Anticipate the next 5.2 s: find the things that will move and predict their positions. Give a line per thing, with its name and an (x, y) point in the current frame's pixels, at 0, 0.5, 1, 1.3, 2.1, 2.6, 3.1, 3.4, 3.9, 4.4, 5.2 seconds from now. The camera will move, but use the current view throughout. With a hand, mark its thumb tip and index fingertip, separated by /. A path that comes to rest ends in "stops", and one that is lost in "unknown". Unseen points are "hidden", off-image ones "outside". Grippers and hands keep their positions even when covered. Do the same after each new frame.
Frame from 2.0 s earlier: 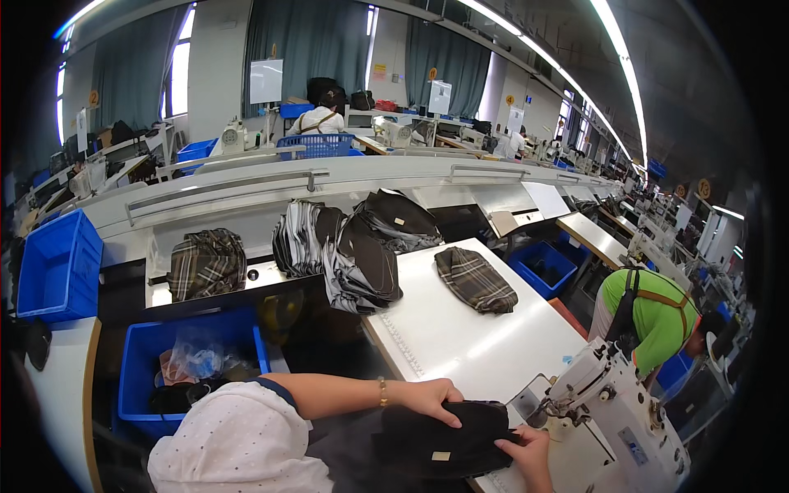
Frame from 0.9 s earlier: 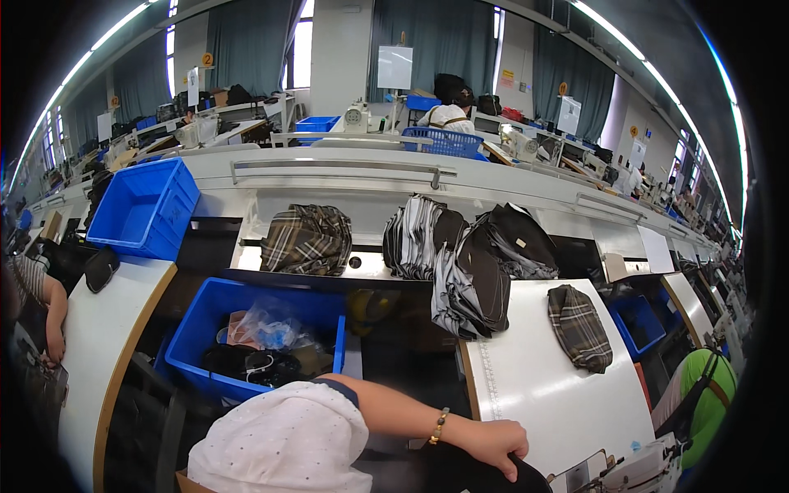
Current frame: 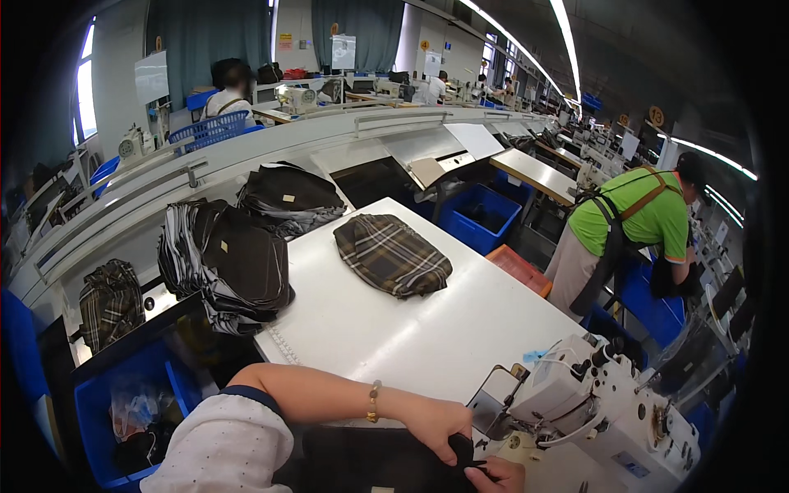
black fabric panel with small tan label and plaid underside: (385, 461) (383, 464) (395, 472) (401, 476) (402, 478) (397, 479) (398, 477) (396, 477) (392, 462) (399, 465) (379, 425)
left hand: (449, 464)/(448, 455) (456, 468)/(457, 455) (460, 457)/(452, 450) (459, 456)/(452, 449) (452, 461)/(440, 448) (456, 463)/(459, 458) (456, 460)/(457, 457) (458, 462)/(462, 455) (456, 438)/(456, 434) (468, 440)/(463, 439) (457, 425)/(458, 416)
right hand: (467, 470)/(470, 471) (476, 466)/(474, 471) (465, 470)/(471, 463) (465, 471)/(471, 466) (465, 472)/(473, 475) (460, 473)/(470, 476) (466, 469)/(472, 472) (466, 466)/(470, 470) (458, 472)/(463, 479) (461, 472)/(470, 484) (459, 463)/(459, 450)

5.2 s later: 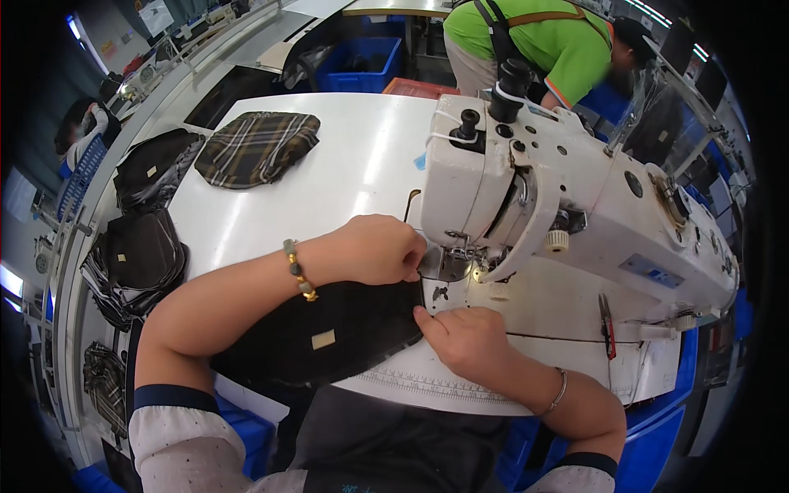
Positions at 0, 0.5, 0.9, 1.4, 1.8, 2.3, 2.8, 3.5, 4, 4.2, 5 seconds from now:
black fabric panel with small tan label and plaid underside: (320, 327) (351, 272) (356, 250) (351, 240) (346, 237) (346, 235) (350, 240) (353, 245) (353, 251) stops
left hand: (407, 283)/(404, 271) (432, 227)/(451, 209) (389, 303)/(407, 257) (388, 307)/(420, 270) (394, 310)/(421, 269) (403, 288)/(417, 265) (417, 286)/(429, 275) (408, 297)/(430, 286) (416, 299)/(433, 287) stops
right hand: (432, 328)/(420, 314) (452, 297)/(440, 275) (447, 299)/(439, 279) (445, 305)/(441, 275) (445, 300)/(441, 271) (453, 299)/(453, 272) (447, 313)/(437, 295) (447, 323)/(439, 304) stops

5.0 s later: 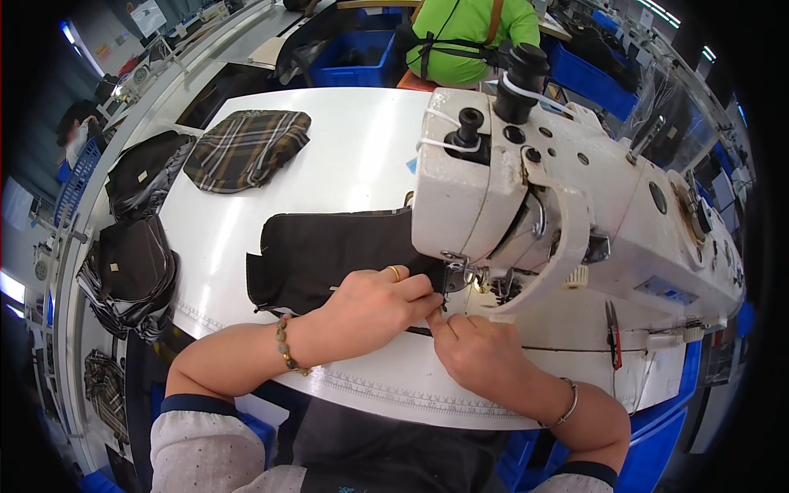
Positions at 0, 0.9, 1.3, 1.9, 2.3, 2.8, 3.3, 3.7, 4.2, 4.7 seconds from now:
black fabric panel with small tan label and plaid underside: (341, 260) (345, 246) (347, 254) (350, 256) (354, 267) (364, 294) (366, 288) (369, 293) (365, 301) (367, 288)
left hand: (413, 311)/(433, 298) (406, 290)/(430, 274) (414, 299)/(428, 284) (422, 296)/(430, 276) (382, 313)/(407, 280) (391, 337)/(423, 298) (404, 321)/(430, 289) (398, 328)/(428, 295) (397, 363)/(423, 325) (402, 344)/(426, 306)
right hand: (449, 336)/(438, 316) (455, 321)/(432, 289) (450, 331)/(429, 301) (456, 322)/(440, 300) (411, 364)/(423, 319) (428, 345)/(420, 320) (434, 332)/(423, 310) (442, 322)/(440, 315) (430, 378)/(425, 355) (430, 366)/(423, 344)

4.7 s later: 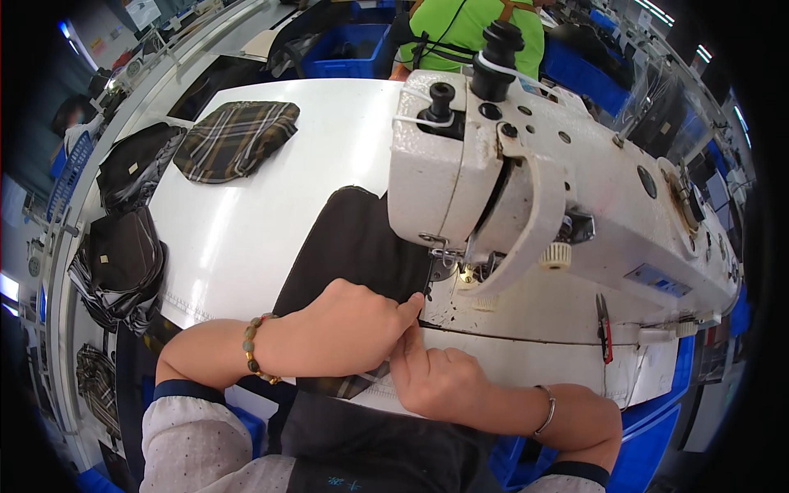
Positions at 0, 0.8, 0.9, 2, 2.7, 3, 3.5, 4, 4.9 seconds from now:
black fabric panel with small tan label and plaid underside: (351, 277) (356, 271) (357, 271) (367, 218) (369, 226) (368, 225) (376, 192) (378, 187) (366, 194)
left hand: (387, 334)/(412, 295) (373, 354)/(404, 323) (373, 354)/(404, 324) (392, 300)/(397, 286) (386, 320)/(404, 309) (389, 324)/(403, 311) (402, 284)/(417, 267) (395, 271)/(414, 262) (394, 293)/(407, 280)
right hand: (415, 357)/(408, 335) (411, 371)/(417, 364) (411, 371)/(417, 365) (427, 321)/(424, 307) (419, 365)/(412, 343) (414, 364)/(411, 347) (428, 318)/(426, 301) (423, 327)/(412, 306) (417, 329)/(406, 304)

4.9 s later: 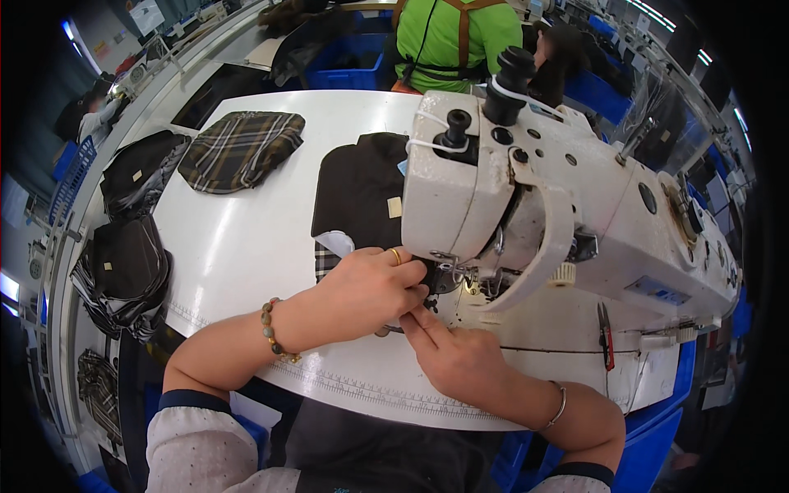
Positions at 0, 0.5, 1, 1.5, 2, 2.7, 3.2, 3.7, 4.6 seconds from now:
black fabric panel with small tan label and plaid underside: (372, 207) (364, 209) (354, 214) (340, 252) (339, 239) (343, 376) (343, 385) (350, 385) (340, 373)
left hand: (400, 305)/(413, 292) (409, 304)/(418, 287) (391, 303)/(409, 286) (400, 320)/(417, 300) (406, 293)/(418, 277) (400, 331)/(394, 284) (385, 345)/(390, 318) (395, 347)/(381, 339) (389, 334)/(370, 331)
right hand: (423, 340)/(412, 315) (424, 337)/(414, 314) (426, 339)/(413, 313) (429, 354)/(428, 349) (433, 339)/(431, 327) (414, 357)/(431, 341) (414, 355)/(428, 354) (417, 354)/(434, 354) (422, 348)/(431, 347)

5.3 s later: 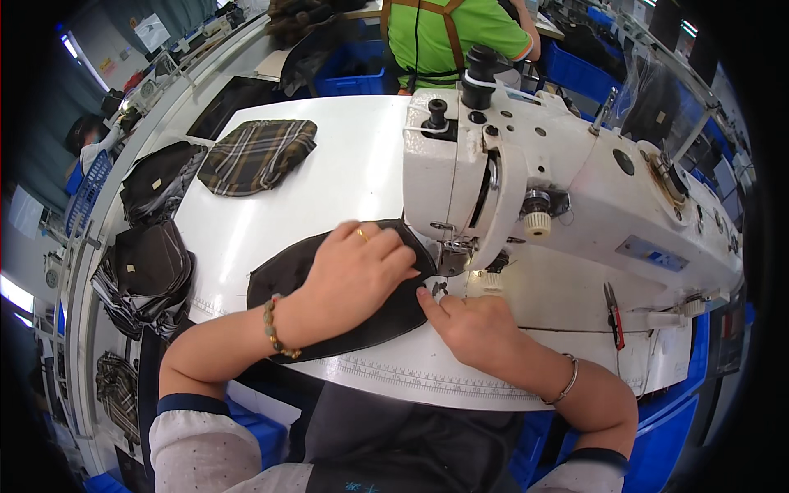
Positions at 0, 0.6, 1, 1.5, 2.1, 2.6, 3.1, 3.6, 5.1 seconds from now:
black fabric panel with small tan label and plaid underside: (339, 293) (353, 237) (360, 225) (358, 223) (353, 263) (372, 297) (373, 299) (379, 305) (386, 253)
left hand: (406, 283)/(409, 252) (425, 266)/(438, 239) (428, 266)/(435, 245) (418, 284)/(426, 269) (408, 292)/(431, 267) (411, 400)/(420, 307) (374, 396)/(383, 375) (376, 395)/(382, 384) (423, 319)/(440, 291)
right hand: (447, 319)/(425, 295) (453, 292)/(441, 269) (454, 293)/(444, 272) (452, 303)/(441, 284) (453, 304)/(448, 287) (453, 311)/(452, 298) (444, 337)/(450, 334) (417, 389)/(419, 378) (437, 341)/(435, 327)

